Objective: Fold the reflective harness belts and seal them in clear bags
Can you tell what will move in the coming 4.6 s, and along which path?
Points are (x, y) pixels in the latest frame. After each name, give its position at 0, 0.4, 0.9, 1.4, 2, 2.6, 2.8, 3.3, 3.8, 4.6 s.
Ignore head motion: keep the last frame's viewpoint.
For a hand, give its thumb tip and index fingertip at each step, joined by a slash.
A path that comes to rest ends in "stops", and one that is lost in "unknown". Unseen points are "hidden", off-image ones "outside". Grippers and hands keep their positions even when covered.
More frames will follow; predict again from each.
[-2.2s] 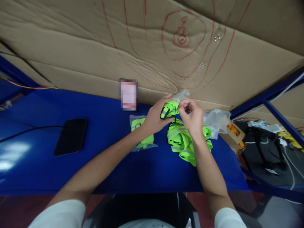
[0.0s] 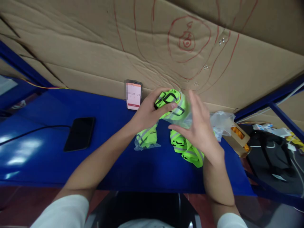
neon reflective harness belt: (171, 104) (170, 106) (171, 113) (175, 109) (173, 118) (177, 120) (177, 119) (162, 118) (166, 125) (154, 116)
clear zip bag: (183, 113) (176, 113) (174, 115) (177, 112) (174, 113) (181, 110) (180, 110) (167, 114) (168, 122) (158, 113)
left hand: (177, 105)/(173, 93) (173, 99)/(170, 96) (174, 104)/(171, 105) (176, 105)/(175, 99) (177, 109)/(173, 118) (178, 112)/(179, 106) (174, 113)/(178, 106) (170, 104)/(169, 103) (163, 117)/(159, 112) (161, 99)/(161, 95)
right hand: (170, 125)/(187, 90) (163, 120)/(180, 91) (161, 124)/(175, 94) (165, 119)/(182, 90) (164, 119)/(174, 95) (175, 109)/(188, 91) (174, 109)/(189, 91) (176, 124)/(177, 107) (182, 123)/(181, 122) (176, 131)/(180, 130)

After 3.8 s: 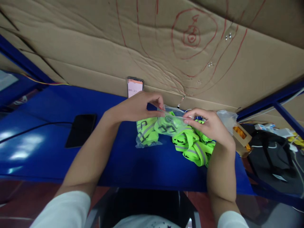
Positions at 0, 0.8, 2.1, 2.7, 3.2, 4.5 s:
neon reflective harness belt: (168, 124) (157, 114) (165, 116) (163, 116) (166, 116) (169, 119)
clear zip bag: (170, 120) (161, 112) (168, 113) (167, 112) (170, 112) (170, 114)
left hand: (166, 116)/(161, 111) (164, 97)/(164, 93) (167, 96)/(164, 101) (167, 93)/(163, 97) (168, 92)/(163, 97) (175, 100)/(170, 104)
right hand: (184, 122)/(184, 121) (179, 130)/(182, 129) (184, 118)/(184, 119) (187, 113)/(188, 112) (188, 112)/(189, 112) (184, 112)/(183, 112)

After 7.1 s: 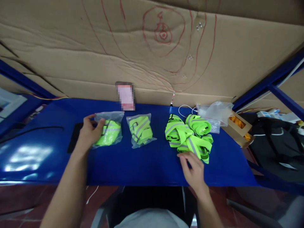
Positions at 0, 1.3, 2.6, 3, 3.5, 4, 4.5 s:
neon reflective harness belt: (108, 132) (101, 135) hidden hidden hidden hidden hidden
clear zip bag: (108, 129) (101, 133) hidden hidden hidden hidden hidden
clear bag with neon harness belt: (141, 130) (145, 148) (104, 121) stops
neon reflective harness belt: (175, 131) (175, 131) (175, 131) (175, 131) (168, 133) (148, 136) (146, 138)
left hand: (107, 120)/(99, 116) (135, 138)/(139, 139) (116, 133)/(101, 116) (152, 139)/(144, 120) (169, 140)/(174, 129) (148, 135)/(149, 128) (146, 148)/(149, 124)
right hand: (181, 159)/(176, 158) (159, 144)/(159, 140) (213, 156)/(209, 151) (192, 158)/(195, 146) (191, 157)/(195, 146) (166, 149)/(163, 137) (153, 146)/(154, 128)

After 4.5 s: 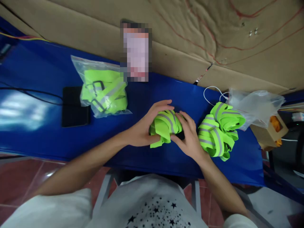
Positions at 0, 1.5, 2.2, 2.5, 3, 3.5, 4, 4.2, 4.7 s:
neon reflective harness belt: (165, 127) (166, 137) (162, 127) (169, 126) (162, 138) (165, 137) (163, 139) (160, 138) (157, 140)
left hand: (167, 142)/(175, 111) (167, 137)/(175, 116) (152, 110)/(159, 104) (178, 155)/(186, 149) (150, 132)/(149, 114) (161, 149)/(163, 125) (165, 158)/(175, 149) (179, 157)/(187, 151) (177, 150)/(188, 147)
right hand: (170, 135)/(176, 114) (180, 129)/(180, 122) (182, 126)/(186, 117) (190, 126)/(195, 117) (208, 146)/(209, 141) (198, 155)/(202, 139) (197, 151)/(205, 144) (190, 152)/(189, 144) (183, 151)/(187, 137)

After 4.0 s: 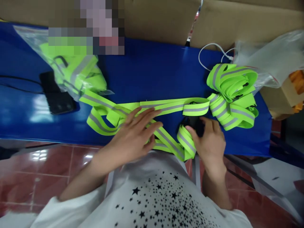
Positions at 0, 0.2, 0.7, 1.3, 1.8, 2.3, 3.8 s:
neon reflective harness belt: (150, 117) (147, 117) (142, 119) (138, 121) (154, 137) (199, 150) (171, 126)
left hand: (151, 136)/(161, 126) (167, 134)/(175, 128) (162, 127)/(174, 122) (186, 123)/(195, 120) (188, 118)/(189, 113) unknown
right hand: (189, 127)/(199, 119) (182, 129)/(181, 121) (174, 128)/(178, 113) (184, 132)/(203, 111) (188, 128)/(202, 108) unknown

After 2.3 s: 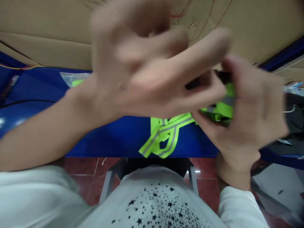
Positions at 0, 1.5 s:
neon reflective harness belt: (169, 130) (163, 133)
left hand: (198, 57)/(185, 78) (153, 121)/(159, 109)
right hand: (192, 111)/(216, 61) (171, 120)/(170, 113)

